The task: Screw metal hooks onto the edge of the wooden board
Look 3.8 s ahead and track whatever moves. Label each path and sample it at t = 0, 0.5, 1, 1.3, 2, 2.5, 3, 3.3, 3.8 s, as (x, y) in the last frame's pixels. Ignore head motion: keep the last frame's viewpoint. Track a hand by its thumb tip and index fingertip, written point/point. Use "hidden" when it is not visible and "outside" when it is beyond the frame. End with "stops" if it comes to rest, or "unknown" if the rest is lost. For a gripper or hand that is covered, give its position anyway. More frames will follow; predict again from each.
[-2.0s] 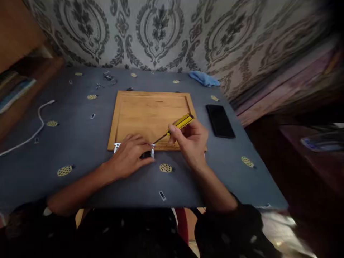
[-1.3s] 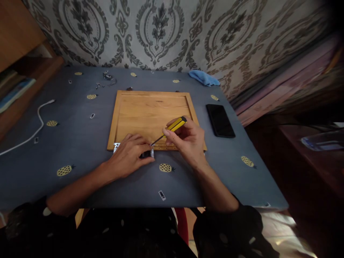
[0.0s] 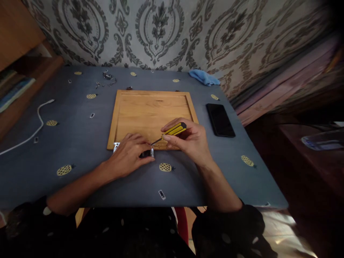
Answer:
yellow and black screwdriver: (171, 132) (177, 125) (175, 126) (172, 128) (170, 127) (174, 128) (173, 129) stops
right hand: (159, 138)/(165, 133) (167, 122)/(171, 126) (163, 125)/(172, 130) (159, 129)/(169, 131) (164, 131)/(164, 126) (164, 129)/(168, 127) (162, 131)/(168, 130) stops

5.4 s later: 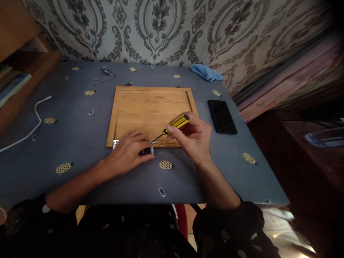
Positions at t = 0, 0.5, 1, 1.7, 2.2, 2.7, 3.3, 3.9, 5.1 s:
right hand: (162, 127)/(171, 130) (163, 131)/(165, 127) (165, 130)/(162, 124) (162, 134)/(166, 132) (166, 124)/(173, 127) (164, 123)/(173, 128) (164, 130)/(162, 126) (158, 129)/(170, 134) (156, 133)/(171, 135)

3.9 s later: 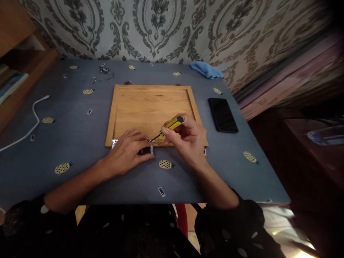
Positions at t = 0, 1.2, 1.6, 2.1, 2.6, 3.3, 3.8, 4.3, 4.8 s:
yellow and black screwdriver: (170, 126) (170, 128) (171, 127) (170, 129) (170, 131) (178, 126) (174, 127) (170, 129) (170, 128)
right hand: (157, 129)/(170, 133) (155, 133)/(171, 134) (158, 128)/(173, 134) (163, 130)/(163, 131) (160, 134)/(159, 133) (170, 123)/(168, 127) (166, 126)/(166, 130) (158, 130)/(164, 135) (157, 128)/(164, 134)

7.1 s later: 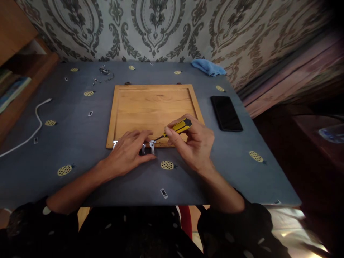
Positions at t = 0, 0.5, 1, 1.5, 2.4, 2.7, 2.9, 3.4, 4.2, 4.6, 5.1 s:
left hand: (154, 155)/(154, 135) (154, 155)/(153, 136) (155, 155)/(152, 137) (155, 156)/(153, 137) (154, 151)/(153, 139) (151, 150)/(150, 137) (128, 124)/(128, 120) (98, 86)/(93, 80) (95, 85)/(90, 81) unknown
right hand: (165, 127)/(169, 136) (160, 129)/(165, 135) (158, 131)/(163, 137) (163, 130)/(167, 136) (164, 130)/(164, 131) (166, 125)/(167, 132) (167, 122)/(167, 132) stops

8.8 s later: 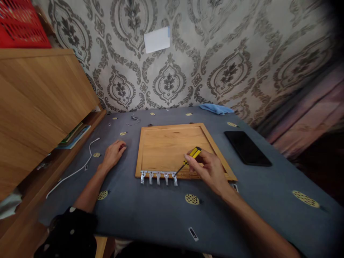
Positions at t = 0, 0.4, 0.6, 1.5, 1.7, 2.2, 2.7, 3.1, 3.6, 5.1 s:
left hand: (125, 147)/(126, 147) (125, 147)/(127, 148) (125, 146)/(126, 149) (129, 152)/(128, 156) (130, 157)/(128, 160) (132, 167)/(130, 171) (135, 183)/(132, 188) (137, 197)/(142, 205) (146, 199)/(157, 208) (176, 174)/(175, 176)

